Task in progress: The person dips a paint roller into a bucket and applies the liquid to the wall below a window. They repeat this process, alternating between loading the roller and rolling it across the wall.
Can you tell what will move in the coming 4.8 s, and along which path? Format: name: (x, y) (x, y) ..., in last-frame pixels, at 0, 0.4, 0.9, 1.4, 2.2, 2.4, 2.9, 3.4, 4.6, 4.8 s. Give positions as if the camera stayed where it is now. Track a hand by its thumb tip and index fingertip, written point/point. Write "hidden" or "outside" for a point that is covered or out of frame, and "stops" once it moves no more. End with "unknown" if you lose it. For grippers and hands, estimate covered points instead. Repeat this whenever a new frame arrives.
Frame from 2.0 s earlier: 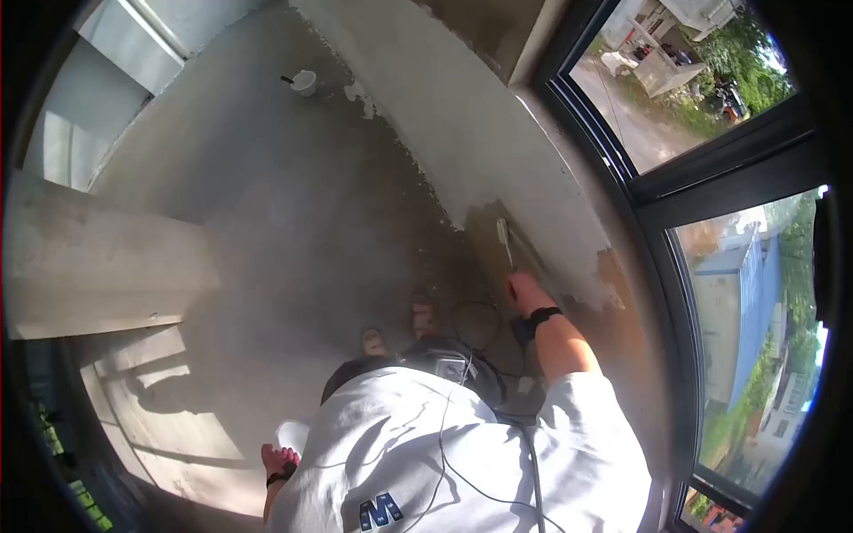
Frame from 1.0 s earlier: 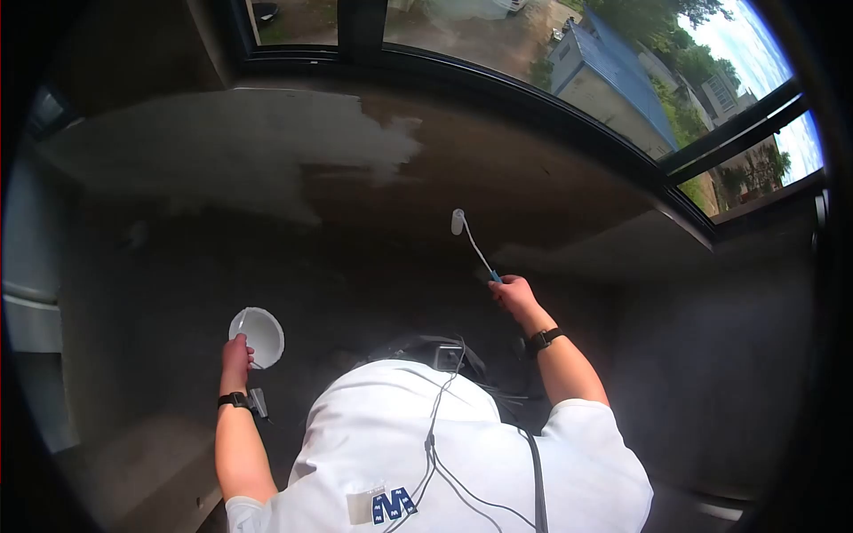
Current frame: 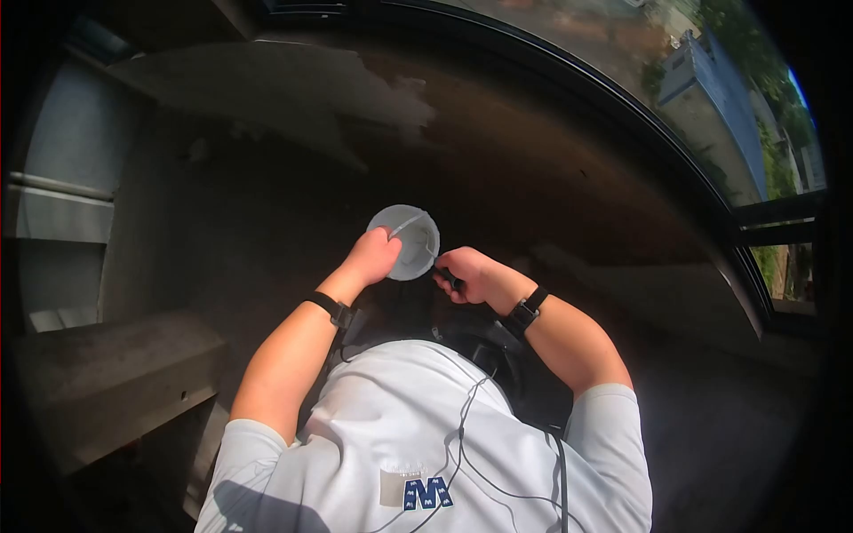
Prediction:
small paint roller with blue handle: (429, 253) (450, 234) (443, 217) (446, 184) (430, 85) (406, 82) (319, 69) (312, 68) (389, 86) (350, 72)
small white plastic bucket: (403, 241) (428, 221) (414, 202) (377, 188) (233, 312) (241, 362) (269, 390) (252, 377) (249, 347) (253, 362)
left hand: (394, 240)/(393, 242) (422, 222)/(421, 225) (410, 197)/(407, 201) (365, 174)/(370, 184) (216, 309)/(226, 317) (219, 355)/(231, 358) (237, 400)/(251, 398) (231, 380)/(244, 381) (219, 347)/(233, 350) (228, 361)/(241, 365)
right hand: (438, 264)/(438, 273) (457, 252)/(456, 263) (458, 260)/(459, 269) (472, 248)/(472, 251) (439, 137)/(444, 144) (415, 131)/(421, 139) (324, 103)/(330, 109) (319, 100)/(325, 106) (392, 128)/(397, 139) (354, 107)/(360, 116)

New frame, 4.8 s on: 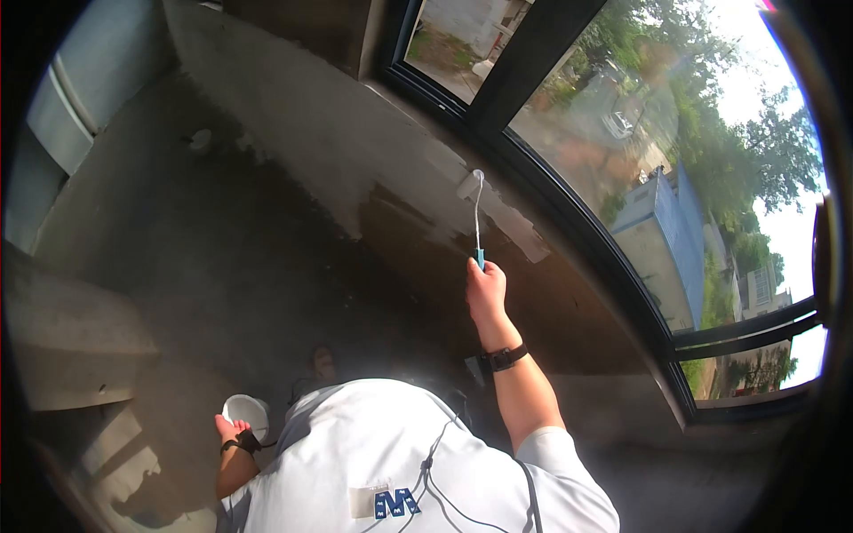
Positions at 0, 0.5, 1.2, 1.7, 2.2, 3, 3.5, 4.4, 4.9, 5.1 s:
small paint roller with blue handle: (477, 224) (446, 195) (542, 303) (488, 260) (394, 177) (490, 264) (563, 343) (484, 263) (441, 225) (467, 246)
small white plastic bucket: (245, 418) (238, 429) (216, 365) (219, 383) (227, 445) (233, 428) (269, 416) (282, 457) (268, 453) (270, 449)
left hand: (216, 412)/(230, 419) (209, 423)/(224, 427) (194, 355)/(207, 367) (194, 376)/(206, 385) (207, 445)/(217, 447) (215, 430)/(225, 432) (233, 414)/(247, 419) (258, 461)/(270, 461) (248, 453)/(257, 456) (248, 447)/(259, 449)
right hand: (471, 258)/(472, 269) (441, 229)/(444, 242) (528, 338)/(527, 348) (479, 294)/(479, 303) (392, 204)/(398, 218) (488, 298)/(490, 305) (558, 374)/(557, 377) (490, 297)/(494, 303) (450, 256)/(459, 262) (475, 279)/(482, 286)

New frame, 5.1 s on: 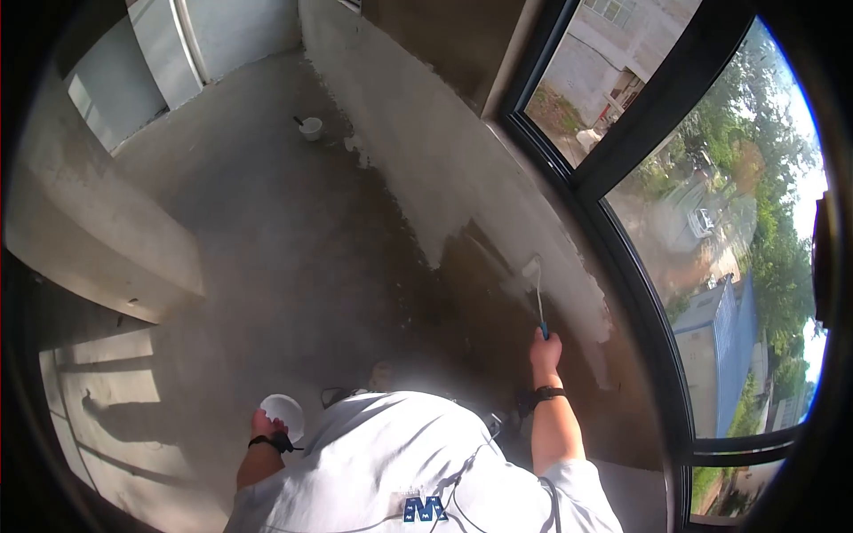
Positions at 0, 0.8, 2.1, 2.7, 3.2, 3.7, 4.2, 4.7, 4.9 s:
small paint roller with blue handle: (540, 297) (602, 437) (588, 470) (575, 460) (569, 462) (563, 455) (599, 434) (623, 414) (619, 405)
small white plastic bucket: (281, 418) (383, 380) (569, 436) (574, 443) (570, 447) (567, 445) (551, 409) (445, 359) (368, 367)
left hand: (261, 408)/(270, 414) (380, 358)/(373, 368) (578, 428)/(569, 430) (578, 441)/(570, 442) (574, 444)/(567, 444) (573, 441)/(564, 440) (562, 399)/(555, 400) (436, 350)/(434, 356) (360, 356)/(359, 363)
right hand: (539, 329)/(542, 338) (592, 467)/(591, 469) (581, 494)/(571, 502) (570, 469)/(566, 474) (564, 471)/(561, 475) (557, 471)/(550, 479) (589, 470)/(585, 472) (607, 451)/(606, 451) (603, 442)/(604, 443)

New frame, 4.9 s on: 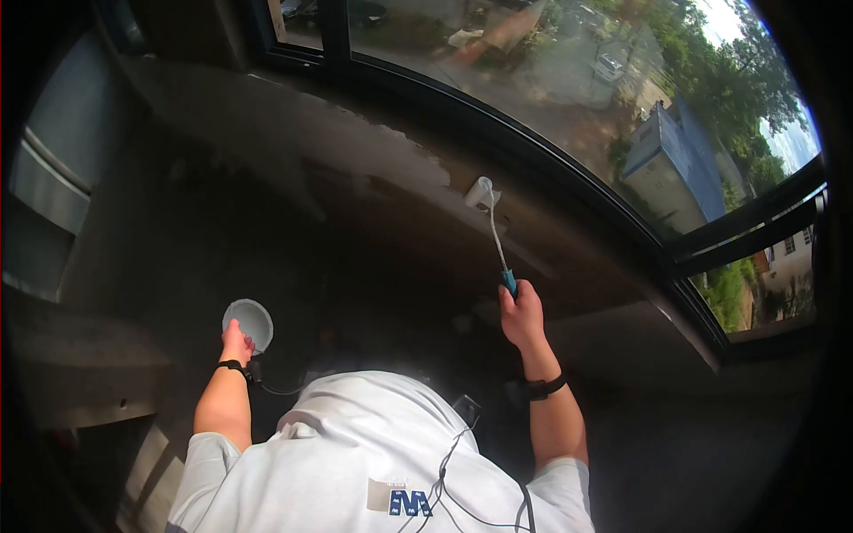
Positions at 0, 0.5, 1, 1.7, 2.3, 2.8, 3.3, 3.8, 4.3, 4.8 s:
small paint roller with blue handle: (496, 235) (397, 173) (309, 125) (354, 148) (501, 240) (538, 271) (412, 200) (308, 146) (292, 131) (414, 201)
small white plastic bucket: (248, 326) (239, 415) (213, 392) (224, 387) (239, 388) (262, 434) (233, 400) (217, 406) (245, 451) (253, 438)
left hand: (234, 319)/(240, 326) (207, 399)/(224, 410) (192, 393)/(204, 400) (200, 376)/(212, 387) (211, 382)/(224, 393) (230, 419)/(244, 426) (206, 399)/(222, 405) (199, 407)/(206, 410) (211, 447)/(226, 448) (225, 435)/(237, 439)
right hand: (503, 289)/(509, 290) (407, 221)/(419, 227) (318, 159)/(333, 166) (359, 190)/(375, 198) (504, 290)/(510, 298) (537, 317)/(541, 324) (419, 245)/(432, 252) (318, 179)/(333, 187) (304, 159)/(315, 166) (424, 243)/(435, 249)

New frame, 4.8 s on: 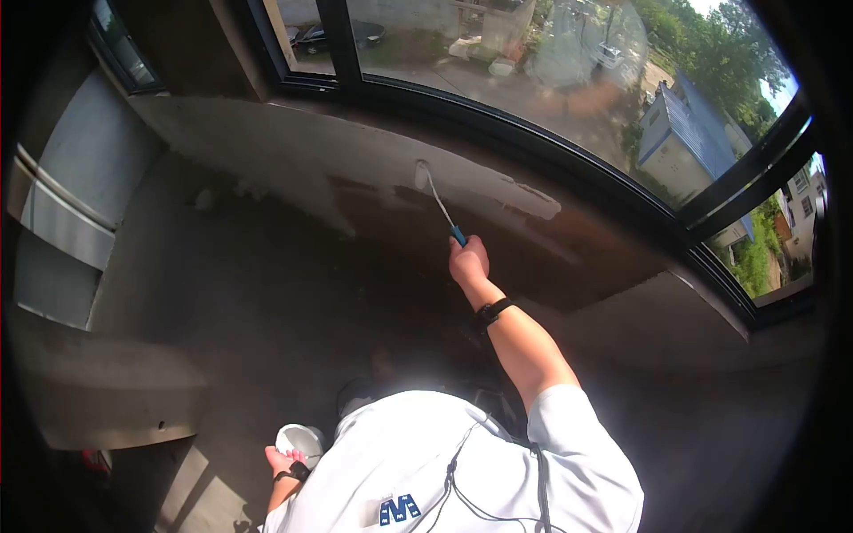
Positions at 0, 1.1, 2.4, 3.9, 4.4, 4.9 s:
small paint roller with blue handle: (440, 203) (499, 239) (411, 199) (526, 234) (424, 215) (400, 309)
small white plastic bucket: (299, 446) (287, 417) (292, 450) (317, 425) (293, 433) (308, 351)
left hand: (271, 444)/(283, 449) (257, 410)/(269, 417) (265, 446)/(278, 450) (291, 421)/(300, 429) (272, 423)/(282, 433) (303, 357)/(306, 363)
right hand: (454, 239)/(464, 245) (504, 277)/(514, 282) (426, 231)/(440, 234) (548, 274)/(554, 278) (438, 243)/(454, 253) (438, 334)/(450, 344)

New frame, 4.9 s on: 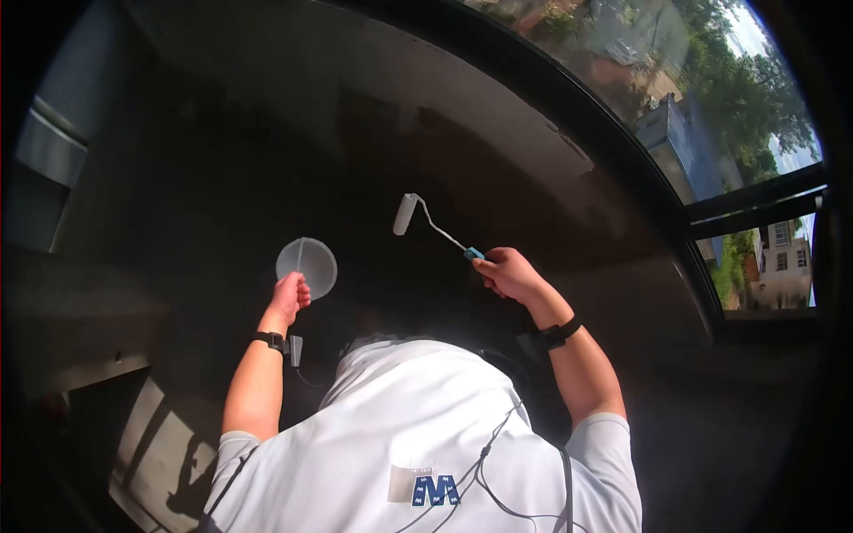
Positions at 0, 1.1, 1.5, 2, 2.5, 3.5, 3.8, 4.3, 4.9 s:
small paint roller with blue handle: (436, 229) (469, 275) (473, 287) (476, 287) (488, 280) (614, 244) (611, 235) (571, 185) (556, 169)
small white plastic bucket: (307, 268) (458, 266) (460, 273) (457, 274) (448, 269) (308, 314) (297, 357) (308, 363) (313, 373)
left hand: (300, 275)/(302, 282) (454, 268)/(457, 273) (457, 271)/(461, 277) (449, 263)/(452, 268) (448, 258)/(446, 265) (301, 305)/(302, 311) (273, 337)/(285, 346) (275, 362)/(285, 371) (287, 364)/(294, 369)
right hand: (476, 261)/(482, 274) (474, 293)/(472, 300) (479, 300)/(479, 306) (491, 307)/(488, 318) (511, 323)/(507, 322) (609, 283)/(607, 284) (608, 273)/(606, 275) (572, 225)/(573, 229) (559, 208)/(561, 213)

